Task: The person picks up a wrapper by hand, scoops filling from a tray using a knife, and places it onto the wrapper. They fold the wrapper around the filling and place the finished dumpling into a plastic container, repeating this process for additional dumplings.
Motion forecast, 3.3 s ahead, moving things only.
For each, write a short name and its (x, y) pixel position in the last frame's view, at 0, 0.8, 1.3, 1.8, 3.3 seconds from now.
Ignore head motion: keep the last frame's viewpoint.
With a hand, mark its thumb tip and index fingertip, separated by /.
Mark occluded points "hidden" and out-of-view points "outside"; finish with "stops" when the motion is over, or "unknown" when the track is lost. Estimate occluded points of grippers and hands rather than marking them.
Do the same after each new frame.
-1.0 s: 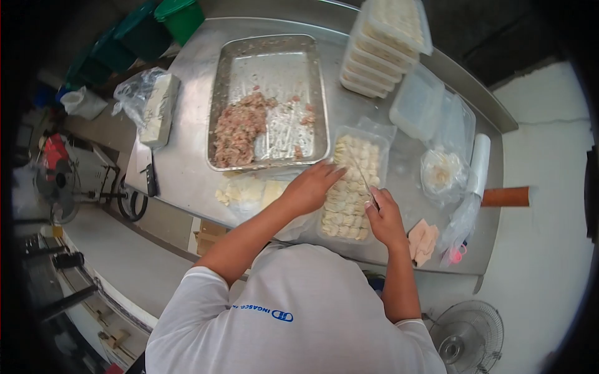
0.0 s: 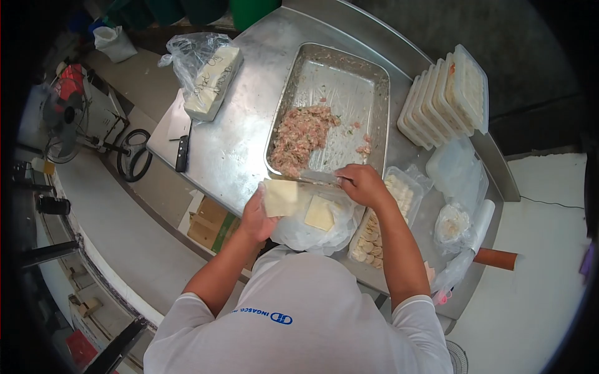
metal table knife: (325, 178) (314, 178) (338, 204) (406, 246) (404, 225)
pale yellow dumpling wrapper: (281, 197) (254, 192) (310, 193) (370, 223) hidden
left hand: (265, 183)/(278, 179) (239, 180)/(248, 173) (300, 180)/(313, 171) (377, 227)/(379, 219) (329, 215)/(335, 202)
right hand: (345, 178)/(337, 172) (338, 178)/(330, 174) (368, 218)/(363, 210) (419, 260)/(419, 252) (406, 230)/(404, 217)

